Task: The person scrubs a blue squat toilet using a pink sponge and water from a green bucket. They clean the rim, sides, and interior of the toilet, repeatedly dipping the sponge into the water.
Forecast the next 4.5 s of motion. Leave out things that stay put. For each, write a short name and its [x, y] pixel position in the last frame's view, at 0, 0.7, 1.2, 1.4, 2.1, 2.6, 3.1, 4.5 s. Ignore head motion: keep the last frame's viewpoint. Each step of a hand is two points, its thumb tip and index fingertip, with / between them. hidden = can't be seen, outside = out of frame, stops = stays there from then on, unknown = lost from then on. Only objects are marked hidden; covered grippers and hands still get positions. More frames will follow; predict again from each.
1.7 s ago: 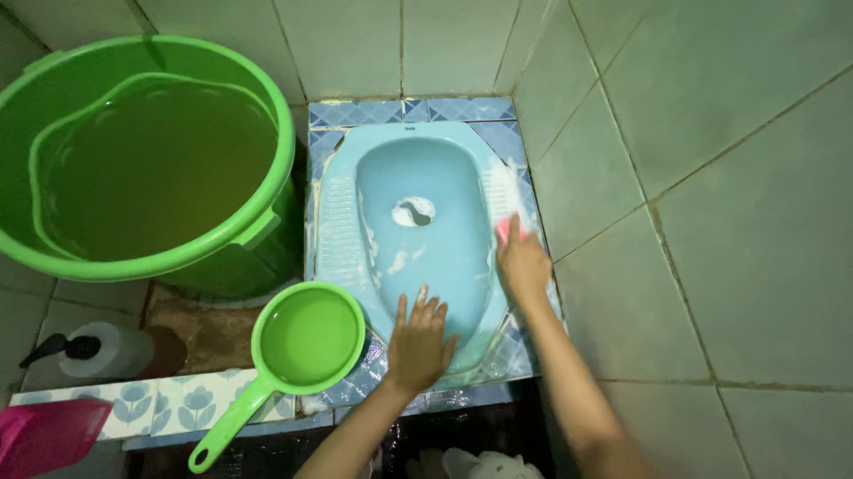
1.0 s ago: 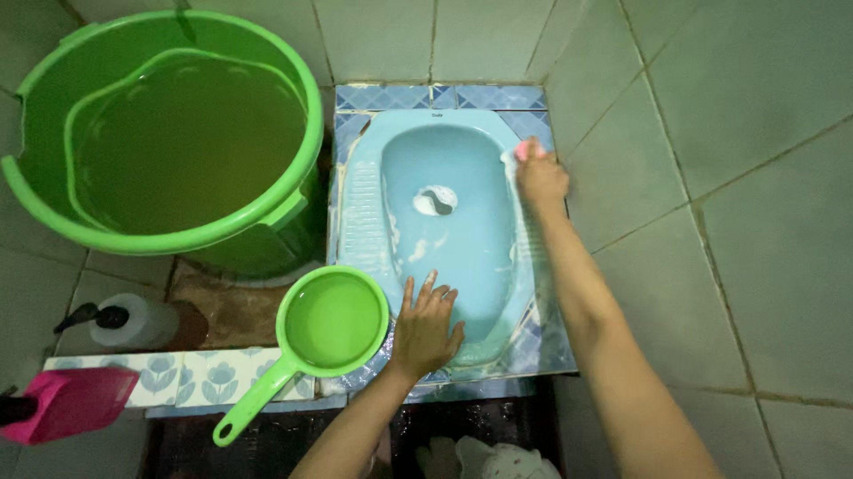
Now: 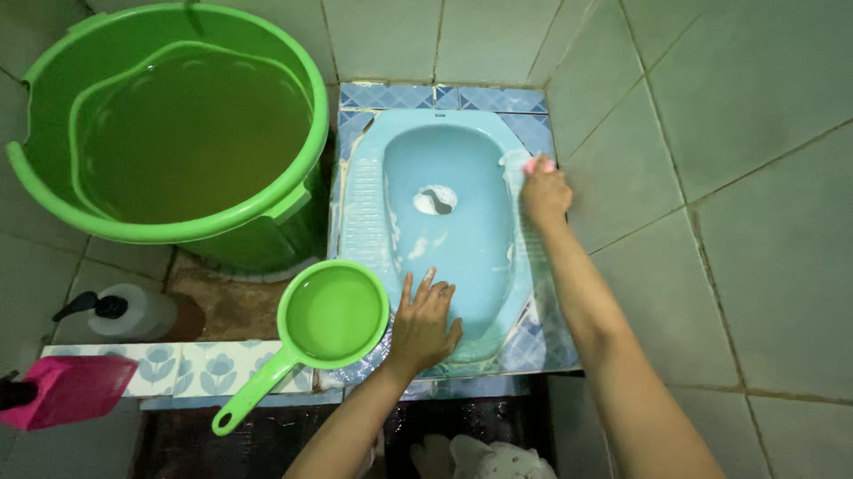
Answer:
pink scrub brush (sponge): [538, 169] [524, 182] [542, 189] [510, 192] [522, 197] [519, 208] [545, 215] [537, 236]
right hand: [515, 170]/[534, 158] [514, 187]/[531, 170] [517, 187]/[537, 172] [512, 197]/[527, 177] [523, 197]/[539, 185] [516, 214]/[532, 196] [520, 214]/[538, 204] [525, 235]/[547, 222]

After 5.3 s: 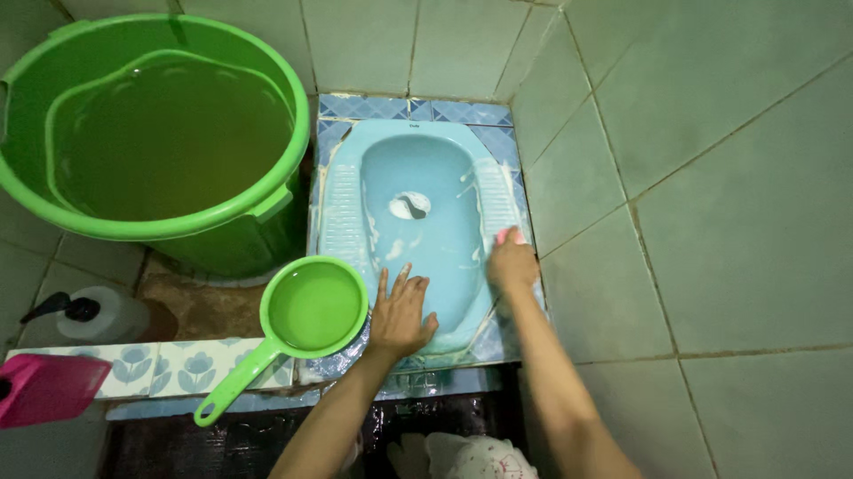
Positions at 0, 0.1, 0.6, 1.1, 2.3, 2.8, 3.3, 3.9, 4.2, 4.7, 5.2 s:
pink scrub brush (sponge): [508, 239] [488, 241] [500, 241] [519, 245] [518, 251] [512, 175] [501, 142] [494, 156] [493, 159] [353, 120] [464, 111]
left hand: [432, 318]/[424, 280] [434, 316]/[424, 278] [434, 316]/[423, 278] [433, 317]/[423, 279] [433, 312]/[423, 276] [434, 315]/[421, 275] [436, 315]/[424, 276] [435, 313]/[424, 273] [433, 310]/[423, 271] [412, 286]/[384, 253] [411, 283]/[380, 251]
right hand: [496, 240]/[516, 228] [492, 246]/[510, 227] [493, 247]/[509, 233] [497, 245]/[514, 235] [507, 261]/[521, 245] [500, 180]/[519, 169] [494, 149]/[508, 132] [480, 167]/[489, 143] [480, 169]/[491, 146] [354, 137]/[353, 113] [455, 124]/[467, 104]

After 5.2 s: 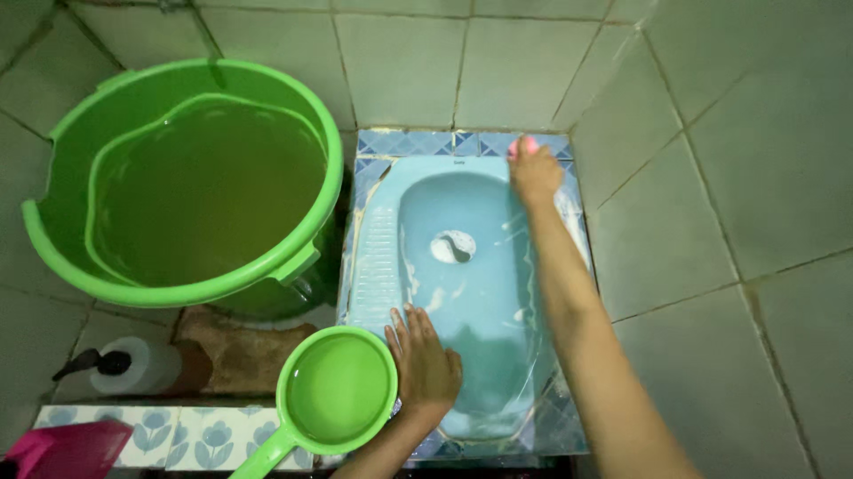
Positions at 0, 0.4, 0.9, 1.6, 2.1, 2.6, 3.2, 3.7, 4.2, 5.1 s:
pink scrub brush (sponge): [522, 149] [547, 214] [569, 127] [555, 133] [504, 130] [423, 131] [463, 143] [457, 201] [129, 340] [118, 363]
left hand: [448, 352]/[417, 311] [443, 357]/[415, 310] [436, 358]/[414, 310] [425, 302]/[423, 300] [442, 336]/[414, 303] [447, 354]/[419, 303] [448, 344]/[420, 306] [416, 354]/[424, 331] outside [50, 425]/[7, 388]
right hand: [511, 162]/[526, 141] [535, 217]/[552, 200] [565, 133]/[576, 133] [548, 132]/[555, 131] [495, 134]/[497, 135] [418, 147]/[414, 129] [457, 160]/[457, 140] [454, 179]/[451, 172] [116, 333]/[113, 319] [121, 339]/[94, 355]

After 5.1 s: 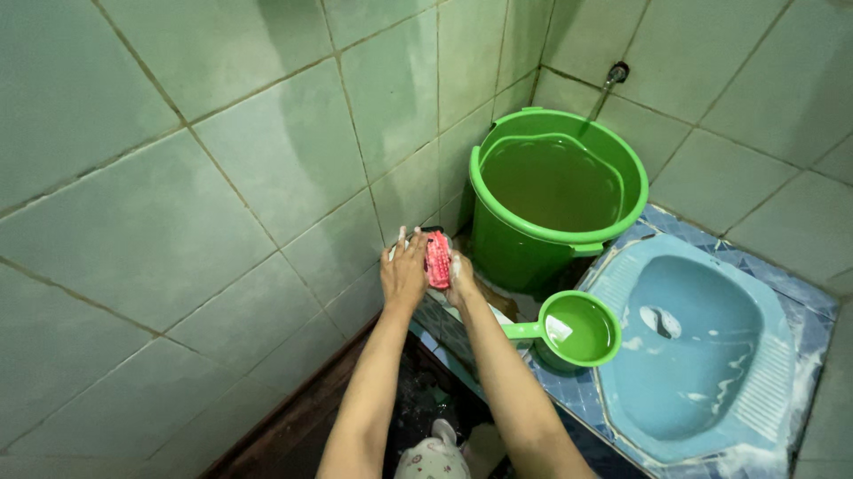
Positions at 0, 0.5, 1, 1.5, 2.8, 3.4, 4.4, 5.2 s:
pink scrub brush (sponge): [437, 259] [440, 263] [440, 265] [659, 245] [778, 285] [695, 241] [793, 299] [798, 320]
left hand: [419, 264]/[423, 234] [426, 278]/[422, 238] [423, 272]/[416, 236] [605, 255]/[609, 231] [615, 302]/[626, 267] stops
right hand: [448, 249]/[432, 248] [450, 251]/[433, 250] [448, 250]/[434, 247] [687, 242]/[655, 237] [769, 285]/[778, 284] [695, 241]/[702, 245] [785, 296]/[785, 301] [797, 332]/[808, 323]

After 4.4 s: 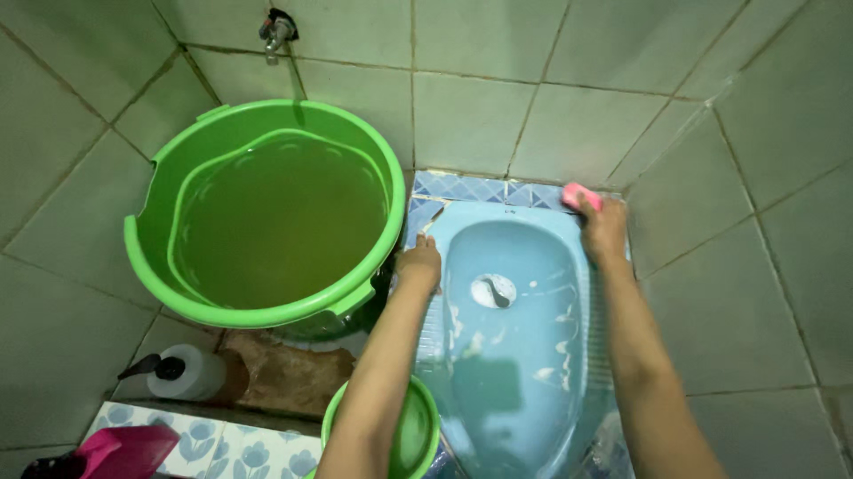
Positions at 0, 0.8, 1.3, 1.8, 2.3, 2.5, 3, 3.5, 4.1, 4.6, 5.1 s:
pink scrub brush (sponge): [581, 198] [592, 221] [454, 202] [620, 252] [606, 233] [588, 304] [592, 348] [606, 378] [576, 466] [583, 443] [637, 458]
left hand: [433, 289]/[426, 234] [438, 280]/[425, 231] [434, 270]/[423, 231] [438, 286]/[422, 231] [442, 265]/[430, 239] [469, 264]/[454, 245] [501, 434]/[498, 410] outside/[480, 465] outside/[459, 443] outside/[459, 449] outside/[459, 454]
right hand: [573, 200]/[576, 201] [595, 234]/[601, 220] [458, 215]/[457, 197] [606, 260]/[622, 243] [593, 250]/[604, 227] [585, 316]/[589, 288] [585, 369]/[592, 337] [592, 399]/[606, 367] outside/[582, 452] [577, 461]/[595, 428] [606, 466]/[644, 444]

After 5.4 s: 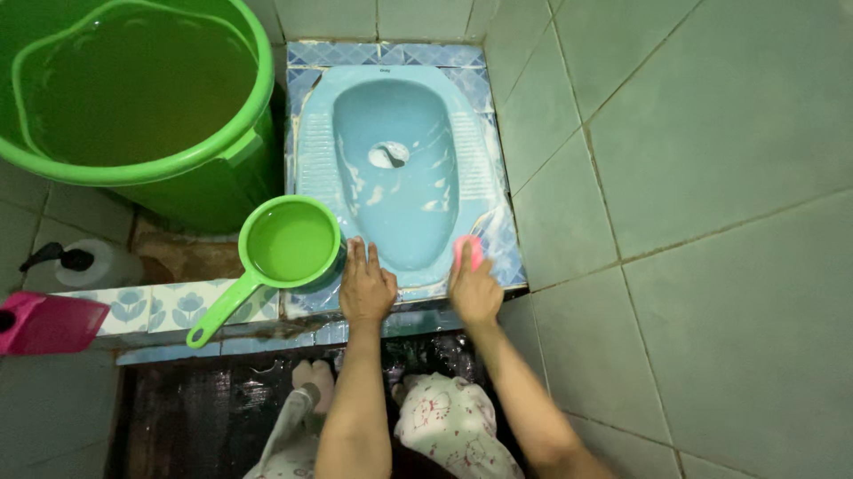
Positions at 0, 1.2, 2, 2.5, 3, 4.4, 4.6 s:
pink scrub brush (sponge): [467, 253] [470, 278] [499, 280] [442, 285] [390, 291] [462, 294] [496, 285]
left hand: [380, 269]/[369, 245] [390, 267]/[387, 249] [377, 283]/[371, 247] [346, 293]/[352, 277] [341, 295]/[343, 286] [338, 293]/[338, 284] [338, 297]/[339, 293]
right hand: [456, 262]/[469, 241] [460, 283]/[468, 264] [484, 287]/[497, 268] [448, 297]/[425, 282] [393, 304]/[363, 298] [451, 298]/[446, 289] [480, 282]/[480, 275]

